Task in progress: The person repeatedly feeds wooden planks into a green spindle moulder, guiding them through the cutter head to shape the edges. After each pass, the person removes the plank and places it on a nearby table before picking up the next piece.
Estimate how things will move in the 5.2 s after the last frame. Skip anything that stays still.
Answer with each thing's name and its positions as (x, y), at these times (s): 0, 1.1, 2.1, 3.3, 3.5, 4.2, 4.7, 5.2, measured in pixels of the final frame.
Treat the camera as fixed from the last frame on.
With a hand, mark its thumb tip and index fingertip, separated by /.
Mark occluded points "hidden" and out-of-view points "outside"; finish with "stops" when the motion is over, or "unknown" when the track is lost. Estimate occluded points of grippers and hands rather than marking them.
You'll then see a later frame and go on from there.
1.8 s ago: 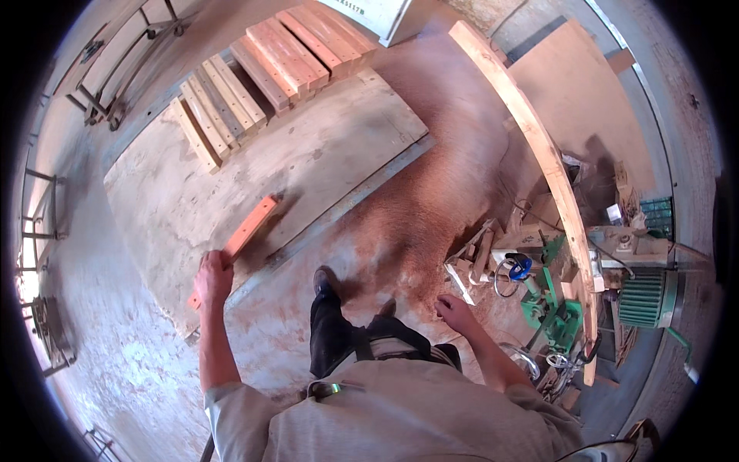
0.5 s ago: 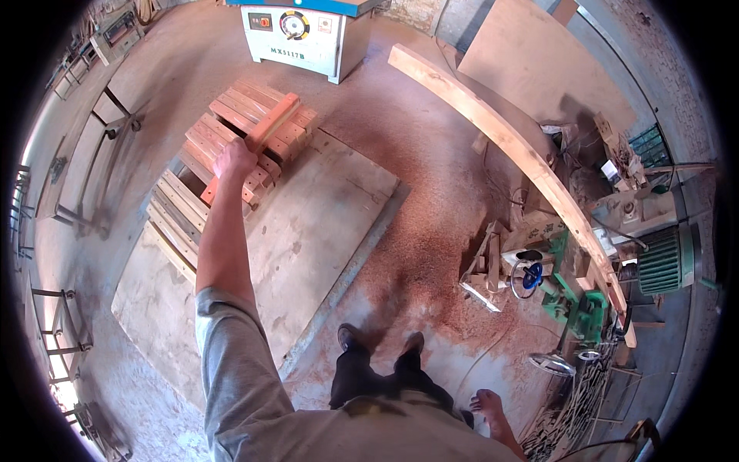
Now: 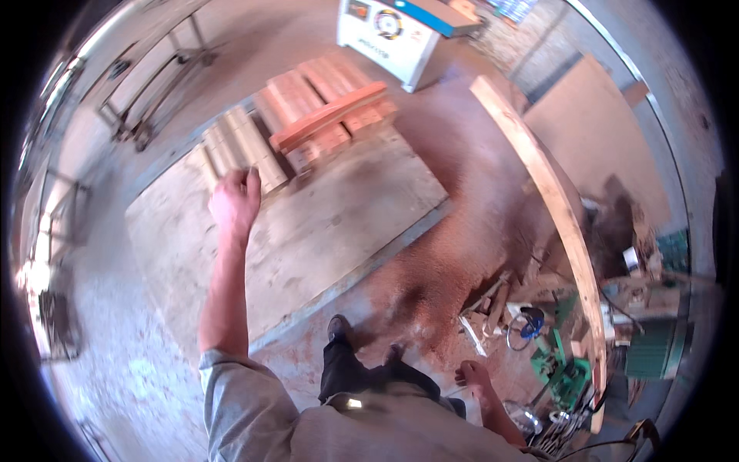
pale wooden plank: hidden outside outside (575, 352) (565, 310) (568, 301) (576, 323) (578, 322)
metal clamp lever: hidden hidden hidden (573, 404) (573, 404) (573, 404) (573, 404) (567, 362)
left hand: (256, 177)/(250, 184) outside outside (548, 303)/(549, 304) (557, 269)/(558, 272) (565, 258)/(560, 256) (576, 292)/(569, 287) (577, 295)/(571, 293)
right hand: (463, 365)/(458, 367) (420, 357)/(421, 358) outside (593, 384)/(588, 378) (587, 418)/(585, 414) (555, 440)/(552, 436) (554, 429)/(551, 426) (582, 359)/(574, 363)

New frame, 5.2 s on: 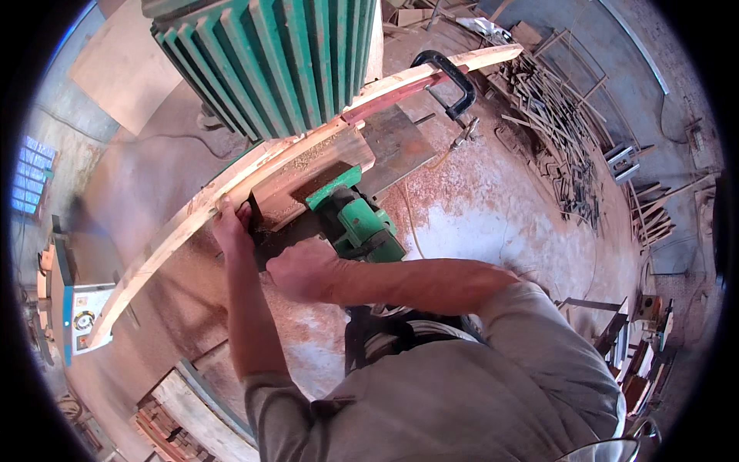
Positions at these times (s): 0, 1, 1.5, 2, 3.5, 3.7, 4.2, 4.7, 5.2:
pale wooden plank: (281, 158) (279, 159) (280, 159) (278, 158) (278, 162) (277, 163) (278, 167) (145, 269) (235, 238)
metal clamp lever: (303, 263) (316, 262) (316, 262) (316, 262) (316, 262) (309, 263) (418, 209) stops
left hand: (225, 197)/(229, 197) (224, 197)/(227, 203) (225, 196)/(229, 205) (225, 195)/(228, 206) (228, 199)/(231, 200) (229, 200)/(233, 201) (219, 207)/(225, 205) (115, 279)/(108, 274) (183, 304)/(189, 293)

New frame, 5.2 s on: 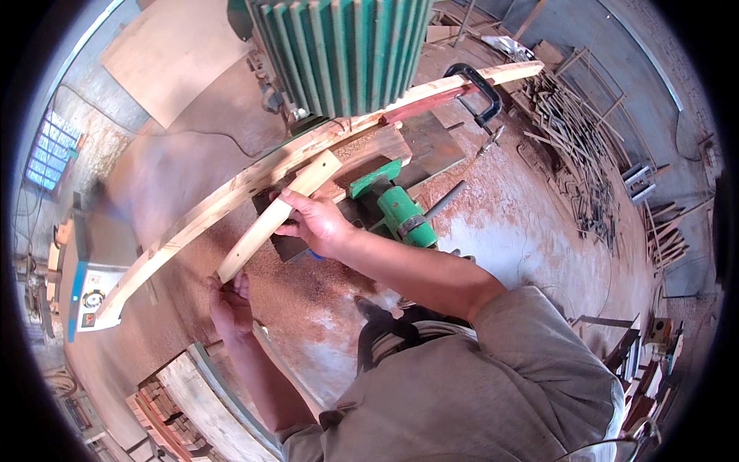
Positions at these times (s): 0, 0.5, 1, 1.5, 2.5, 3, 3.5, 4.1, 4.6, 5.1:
pale wooden plank: (275, 216) (264, 177) (303, 160) (318, 152) stops
metal clamp lever: (445, 201) (445, 201) (445, 201) (439, 202) (354, 248) stops
green feed lever with white handle: hidden hidden hidden hidden hidden hidden hidden (589, 135) (604, 124) hidden
left hand: (211, 278)/(218, 268) (202, 217)/(209, 212) (238, 197)/(238, 195) (260, 184)/(258, 185) (263, 182)/(264, 182) (262, 182)/(263, 185) (261, 181)/(261, 185) (259, 182)/(259, 186) (260, 182)/(260, 186) (265, 182)/(264, 186)
right hand: (285, 187)/(280, 192) (389, 215)/(372, 209) (485, 204)/(473, 202) (471, 161)/(457, 170) unknown

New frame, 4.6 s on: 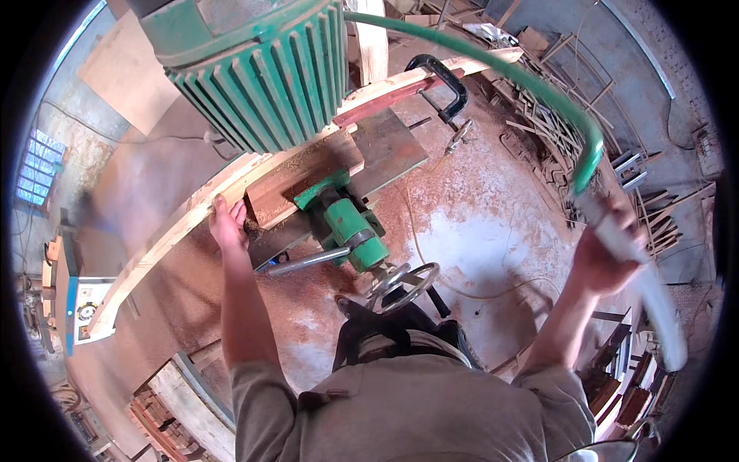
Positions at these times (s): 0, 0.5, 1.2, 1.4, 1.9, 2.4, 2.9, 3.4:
pale wooden plank: (275, 159) (276, 162) (276, 166) (240, 193) (203, 325) (247, 406) outside outside
left hand: (220, 196)/(222, 199) (225, 196)/(226, 198) (221, 199)/(228, 198) (187, 227)/(193, 224) (155, 354)/(146, 336) (297, 400)/(287, 388) outside outside
right hand: (644, 263)/(637, 232) outside (444, 177)/(443, 184) (468, 189)/(462, 194) (287, 304)/(259, 273) (309, 396)/(292, 384) (323, 365)/(323, 356) (317, 372)/(323, 370)

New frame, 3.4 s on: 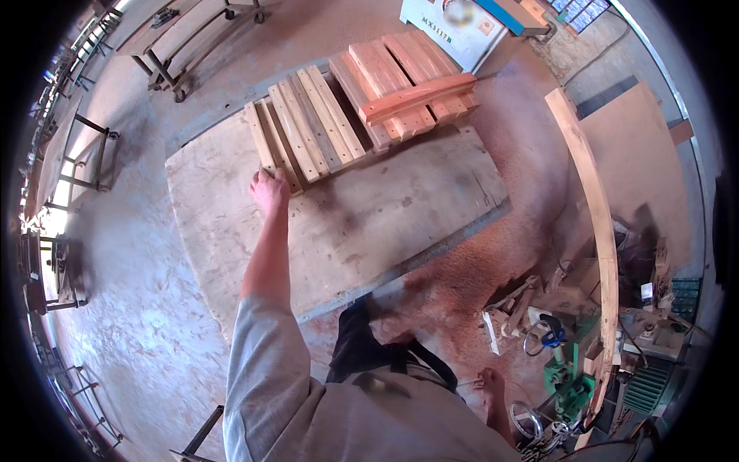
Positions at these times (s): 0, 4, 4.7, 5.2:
pale wooden plank: (261, 141) (276, 147) stops
pale wooden plank: hidden outside outside (538, 406)
left hand: (278, 170)/(268, 173) outside outside (516, 407)/(532, 400)
right hand: (483, 371)/(480, 373) (417, 355)/(419, 352) (407, 438)/(393, 425) (558, 407)/(556, 401)

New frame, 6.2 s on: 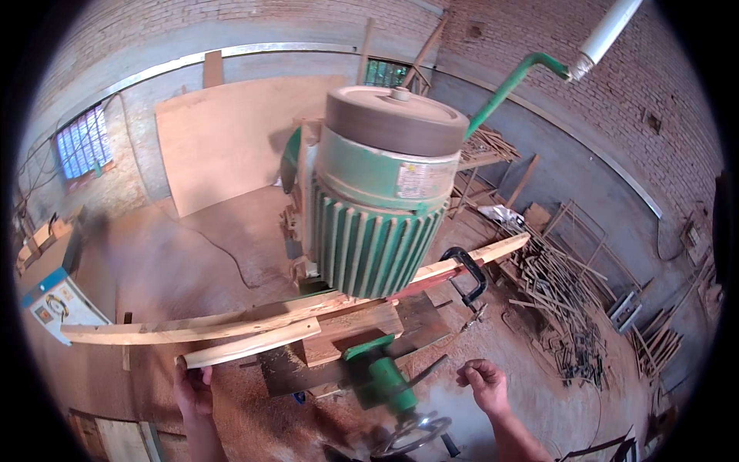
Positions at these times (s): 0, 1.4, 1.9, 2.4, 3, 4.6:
pale wooden plank: (248, 345) (316, 320) (316, 320) (321, 317) (312, 319) (310, 317)
metal clamp lever: (427, 371) (427, 371) (326, 403) stops
green feed lever with white handle: (533, 60) (533, 60) (533, 60) (533, 60) (573, 130) (532, 325)
left hand: (179, 358)/(186, 354) (267, 327)/(269, 334) (271, 328)/(273, 335) (270, 331)/(260, 327) stops
right hand: (468, 370)/(463, 370) (463, 371)/(457, 369) (296, 405)/(303, 403) (582, 127)/(568, 122) (675, 132)/(671, 132) (566, 404)/(569, 392)

